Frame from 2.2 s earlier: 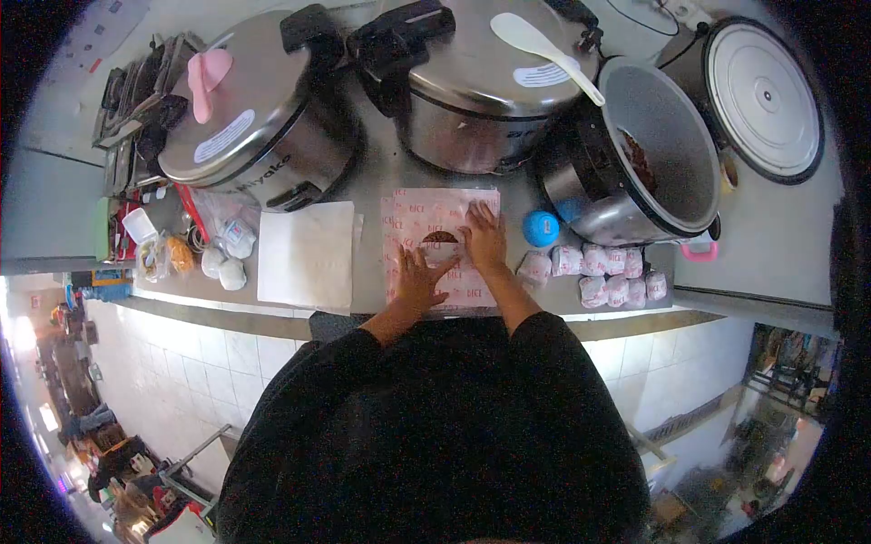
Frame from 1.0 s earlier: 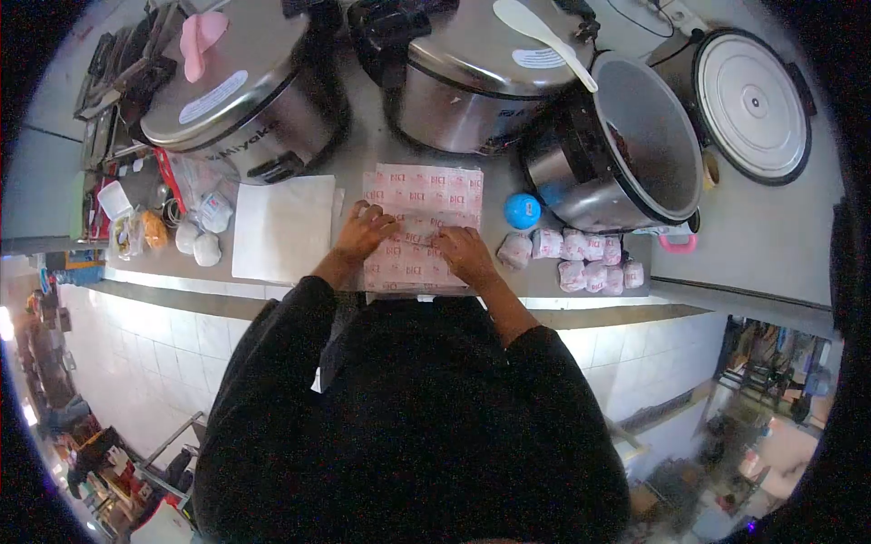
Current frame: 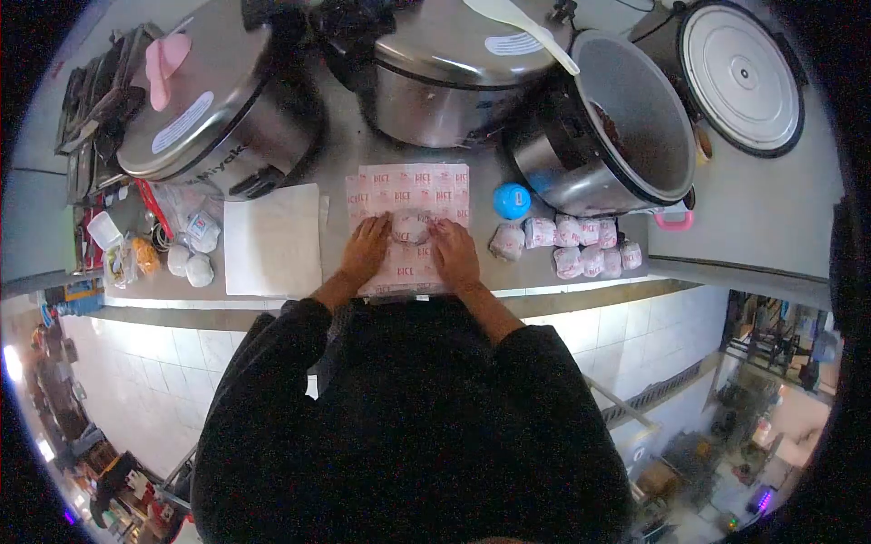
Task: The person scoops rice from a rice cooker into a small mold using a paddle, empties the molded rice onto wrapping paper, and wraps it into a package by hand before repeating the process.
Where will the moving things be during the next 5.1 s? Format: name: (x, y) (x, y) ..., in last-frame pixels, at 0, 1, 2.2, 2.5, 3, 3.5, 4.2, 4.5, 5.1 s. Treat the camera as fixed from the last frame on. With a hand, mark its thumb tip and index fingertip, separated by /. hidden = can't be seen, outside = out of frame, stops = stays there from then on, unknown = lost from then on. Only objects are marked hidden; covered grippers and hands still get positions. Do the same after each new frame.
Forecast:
small blue rice mold: (512, 201) (512, 201) (507, 201) (478, 207) (376, 294) (399, 312) (558, 217) (541, 222) (543, 221)
white rice paddle: (524, 22) (524, 22) (524, 22) (524, 22) (524, 22) (532, 19) (614, 162) (624, 142) (618, 135)
pink printed rice wrapper: (410, 228) (415, 252) hidden hidden hidden hidden (534, 257) stops
left hand: (387, 246)/(388, 219) (412, 212)/(434, 235) (344, 308)/(333, 286) (342, 302)/(329, 280) (377, 281)/(378, 237) (409, 316)/(417, 280) (543, 195)/(552, 200) (524, 204)/(531, 203) (536, 201)/(525, 205)
right hand: (433, 248)/(434, 235) (438, 265)/(433, 249) (511, 212)/(529, 194) (470, 209)/(481, 182) (479, 96)/(467, 68) (575, 50)/(573, 30) (624, 146)/(619, 132) (633, 126)/(629, 113) (632, 120)/(632, 112)

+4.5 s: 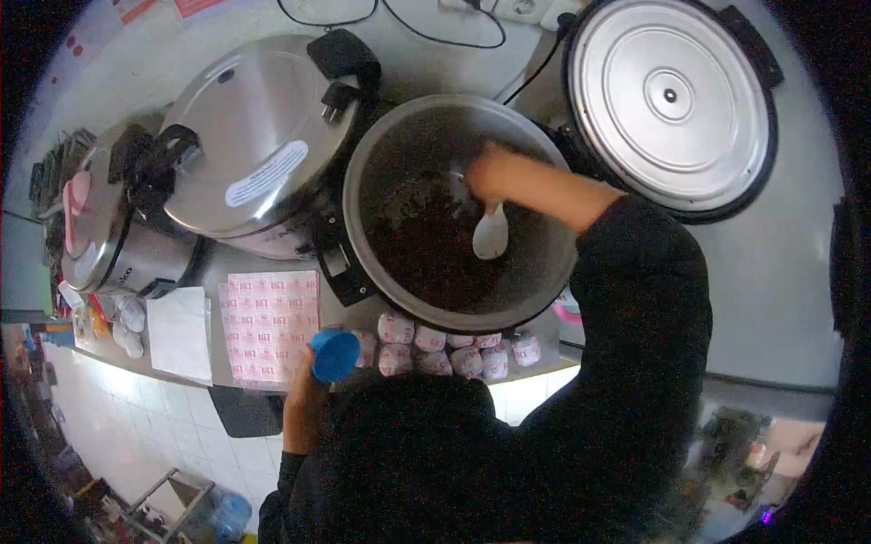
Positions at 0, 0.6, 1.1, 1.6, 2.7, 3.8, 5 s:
small blue rice mold: (333, 355) (334, 350) (323, 357) (309, 371) (336, 348) (344, 346) (487, 193)
white rice paddle: (491, 230) (479, 224) (461, 236) (484, 235) hidden (441, 265) (505, 223)
left hand: (299, 344)/(337, 329) (303, 344)/(332, 331) (292, 357)/(322, 337) (280, 367)/(307, 351) (287, 363)/(311, 299) (315, 352)/(323, 290) (470, 167)/(506, 168)
right hand: (489, 213)/(490, 194) (483, 208)/(493, 192) (463, 218)/(464, 206) (484, 214)/(481, 203) (489, 202)/(495, 202) (448, 267)/(461, 261) (539, 308)/(546, 280)

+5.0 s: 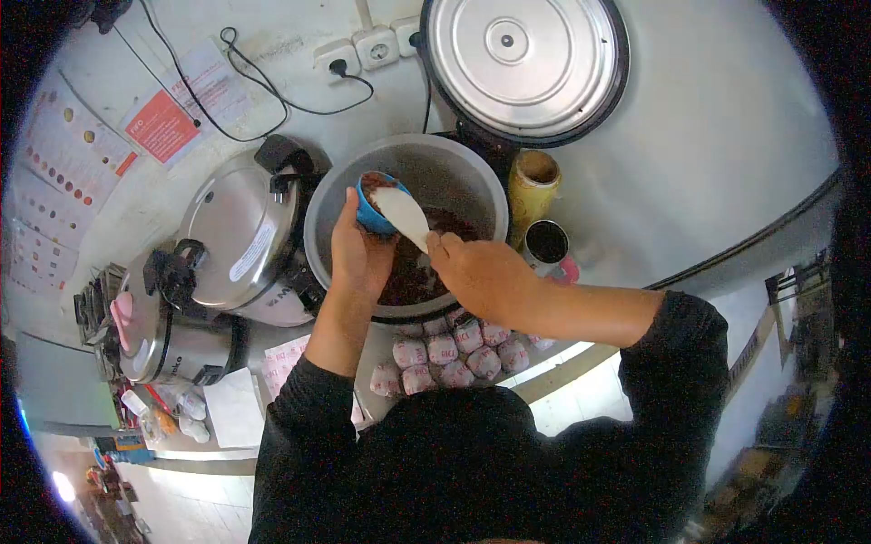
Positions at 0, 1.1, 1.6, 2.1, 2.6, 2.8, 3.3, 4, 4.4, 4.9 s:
small blue rice mold: (381, 203) (337, 205) (273, 269) (272, 303) (328, 246) (343, 232) (351, 208) (246, 370) (297, 401) (295, 385)
white rice paddle: (406, 218) (374, 181) (390, 229) (358, 264) (354, 204) (354, 242) (365, 213) (283, 236) (247, 249) (247, 249)
molded red rice portion: (377, 188) (334, 206) (274, 269) (273, 303) (329, 244) (341, 210) (291, 286) (247, 370) (296, 401) (299, 395)
left hand: (344, 189)/(376, 178) (297, 195)/(326, 185) (243, 265)/(261, 238) (236, 301)/(255, 271) (288, 249)/(306, 221) (306, 235)/(324, 208) (302, 202)/(326, 185) (242, 367)/(243, 353) (271, 406)/(278, 389) (295, 433)/(292, 421)
right hand: (445, 267)/(442, 242) (400, 168)/(426, 177) (394, 224)/(393, 217) (369, 258)/(383, 248) (393, 225)/(403, 214) (402, 280)/(400, 262) (400, 211)/(417, 237) (302, 248)/(299, 222) (241, 330)/(232, 317) (284, 398)/(279, 379)

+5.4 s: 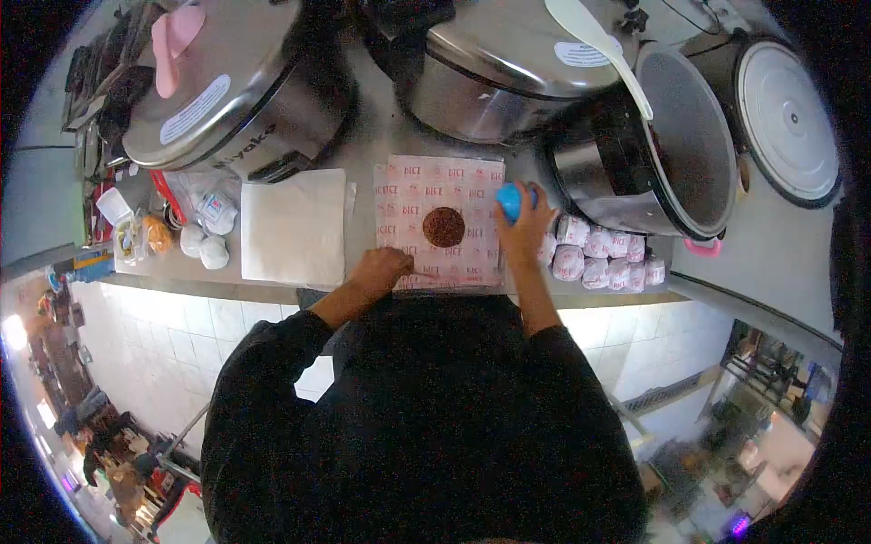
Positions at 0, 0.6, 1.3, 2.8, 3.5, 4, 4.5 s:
left hand: (404, 274)/(405, 267) (411, 266)/(408, 258) (427, 273)/(419, 256) (407, 236)/(402, 229) (430, 255)/(426, 241) (433, 256)/(429, 248) (425, 245)/(423, 234)
right hand: (490, 207)/(512, 183) (486, 272)/(478, 263) (471, 266)/(478, 258) (491, 238)/(492, 236) (488, 243)/(493, 240) (481, 253)/(491, 245) (480, 248)/(486, 238)

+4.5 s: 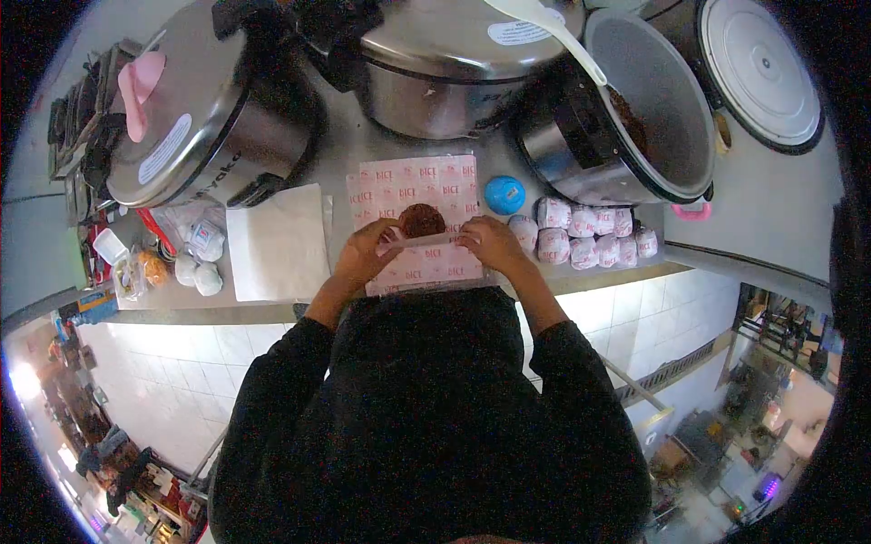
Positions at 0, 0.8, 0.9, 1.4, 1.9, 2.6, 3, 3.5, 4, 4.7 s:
pink printed rice wrapper: (421, 211) (419, 217) (419, 218) (419, 222) (420, 221) (421, 233) (415, 236) (416, 232) (420, 234) (414, 222)
left hand: (401, 246)/(398, 235) (385, 235)/(382, 227) (389, 231)/(386, 223) (417, 270)/(420, 237) (431, 283)/(440, 238) (432, 282)/(435, 245) (379, 267)/(391, 251) (376, 227)/(385, 221) (414, 300)/(419, 292) (421, 285)/(434, 259)
right hand: (457, 242)/(463, 232) (453, 226)/(457, 226) (451, 227)/(455, 226) (453, 242)/(445, 233) (447, 202)/(443, 185) (448, 251)/(441, 243) (449, 255)/(440, 246) (454, 234)/(446, 224) (439, 199)/(438, 181) (417, 193)/(420, 182)

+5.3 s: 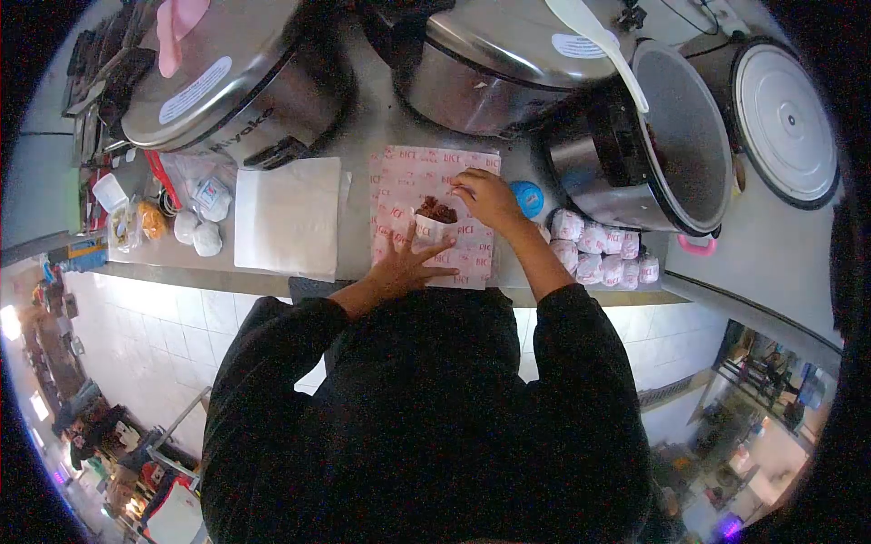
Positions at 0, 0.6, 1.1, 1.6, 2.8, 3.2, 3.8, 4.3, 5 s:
small blue rice mold: (527, 199) (527, 199) (527, 199) (527, 199) (527, 199) (527, 199) (527, 199) (524, 198) (400, 224)
white rice paddle: (602, 41) (602, 41) (602, 41) (602, 41) (602, 41) (602, 41) (602, 41) (602, 41) (645, 58)
pink printed rice wrapper: (435, 216) (428, 230) (433, 228) (435, 231) (434, 221) (438, 229) (606, 245) (596, 252) (596, 252)
left hand: (428, 281)/(459, 268) (440, 282)/(462, 261) (397, 244)/(416, 233) (399, 242)/(412, 231) (420, 225)/(421, 212) (433, 188)/(452, 210) (461, 259)/(467, 219) (452, 251)/(458, 210) (396, 206)/(421, 193)
right hand: (456, 191)/(455, 184) (461, 242)/(455, 231) (457, 252)/(448, 235) (460, 251)/(456, 234) (452, 238)/(452, 217) (454, 244)/(457, 217) (590, 228)/(611, 242) (518, 207)/(544, 184) (689, 102)/(683, 92)

